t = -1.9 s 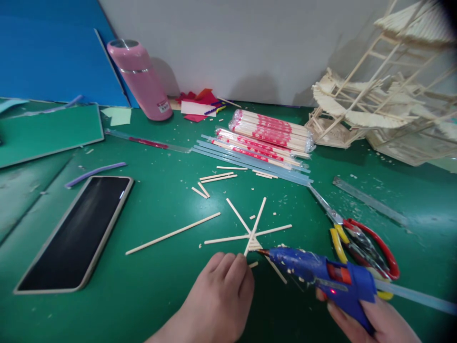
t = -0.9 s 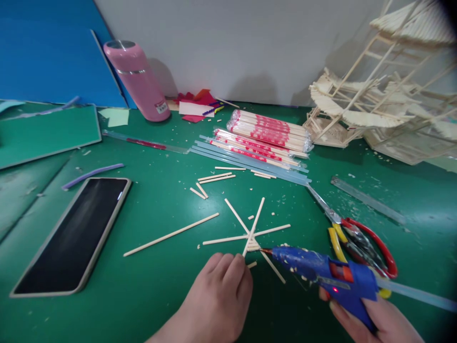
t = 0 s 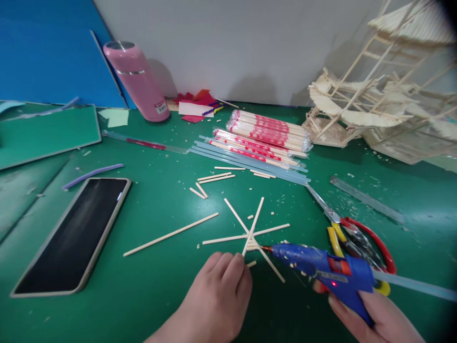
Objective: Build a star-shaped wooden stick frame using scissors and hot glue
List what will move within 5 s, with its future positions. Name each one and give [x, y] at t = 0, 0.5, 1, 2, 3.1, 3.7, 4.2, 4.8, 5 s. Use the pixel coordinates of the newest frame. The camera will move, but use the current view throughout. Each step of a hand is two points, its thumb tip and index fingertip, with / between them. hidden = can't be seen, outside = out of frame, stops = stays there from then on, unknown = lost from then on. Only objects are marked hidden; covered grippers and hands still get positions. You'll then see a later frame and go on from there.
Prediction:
blue hot glue gun: [326, 269] [348, 242] [374, 209] stops
short wooden stick piece: [251, 264] [251, 263] [252, 255] [249, 261] [249, 252] [253, 251] stops
left hand: [248, 279]/[249, 277] [245, 274]/[247, 278] [246, 258]/[250, 265] [243, 259]/[249, 270] [242, 259]/[245, 269] [244, 256]/[250, 260] stops

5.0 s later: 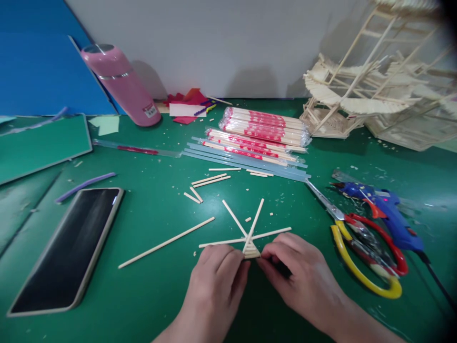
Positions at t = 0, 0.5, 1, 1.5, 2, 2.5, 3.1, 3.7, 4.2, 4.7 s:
left hand: [242, 262]/[249, 267] [240, 260]/[245, 268] [240, 260]/[244, 271] [240, 260]/[244, 271] [241, 259]/[244, 271] [242, 260]/[244, 269] [243, 262]/[244, 266] [248, 266]/[254, 251] [222, 255]/[227, 241] [186, 234]/[191, 236]
right hand: [266, 259]/[265, 264] [265, 258]/[265, 265] [265, 258]/[265, 265] [265, 257]/[265, 265] [265, 258]/[265, 264] [265, 257]/[266, 266] [264, 257]/[265, 266] [265, 257]/[266, 266] [281, 251]/[278, 259] [291, 246]/[286, 251]

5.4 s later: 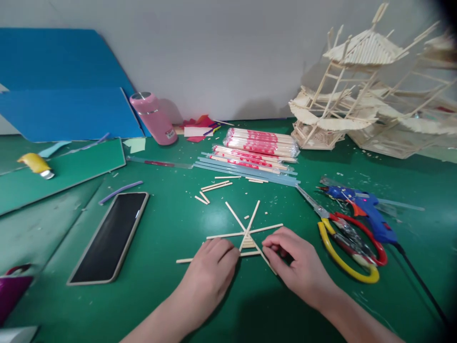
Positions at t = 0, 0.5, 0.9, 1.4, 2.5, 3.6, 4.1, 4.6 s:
red and yellow scissors: [333, 226] [333, 226] [333, 226] [334, 229] [310, 280] [330, 256] hidden hidden
long wooden stick: [218, 257] [218, 253] [214, 253] [218, 247] [249, 257] [264, 257] [263, 258] [256, 270]
left hand: [235, 259]/[244, 257] [233, 254]/[241, 256] [224, 256]/[235, 246] [232, 246]/[241, 235] [267, 259]/[286, 260] [273, 258]/[283, 256] [273, 261]/[286, 268] [280, 270]/[294, 282]
right hand: [268, 250]/[263, 250] [266, 254]/[260, 252] [345, 239]/[348, 226] [346, 251]/[348, 235] [317, 273]/[305, 273] [321, 283]/[319, 257] unknown

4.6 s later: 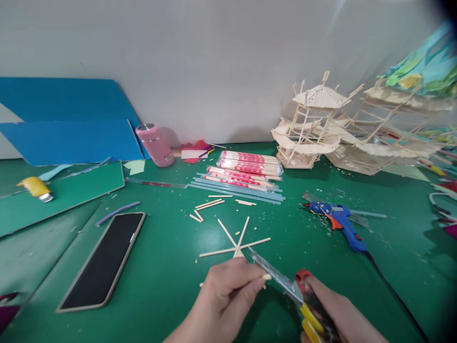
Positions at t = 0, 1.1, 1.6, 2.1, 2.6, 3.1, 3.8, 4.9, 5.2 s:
long wooden stick: [243, 280] [212, 274] [212, 273] [212, 273] [210, 275] [212, 276] [209, 273] [210, 268] [210, 268]
left hand: [262, 278]/[274, 288] [232, 275]/[236, 269] [227, 276]/[232, 270] [225, 276]/[233, 267] [224, 276]/[232, 268] [225, 276]/[234, 271] [222, 275]/[233, 272] [227, 267]/[237, 268] [226, 268]/[237, 269]

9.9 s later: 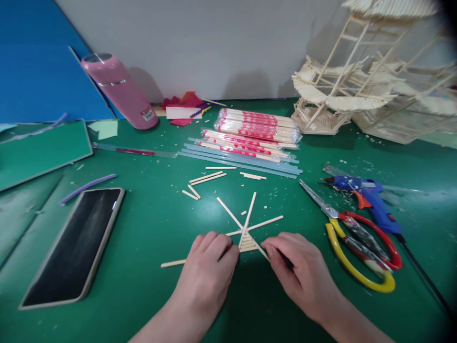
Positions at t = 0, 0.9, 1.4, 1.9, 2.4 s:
long wooden stick: [209, 256] [211, 257] [211, 258] [208, 260] [210, 234]
left hand: [231, 255]/[241, 259] [233, 252]/[240, 260] [233, 252]/[240, 261] [224, 259]/[238, 260] [229, 227]/[239, 231]
right hand: [270, 250]/[262, 254] [268, 252]/[261, 257] [266, 252]/[263, 259] [314, 240]/[309, 224] [358, 250]/[358, 226]

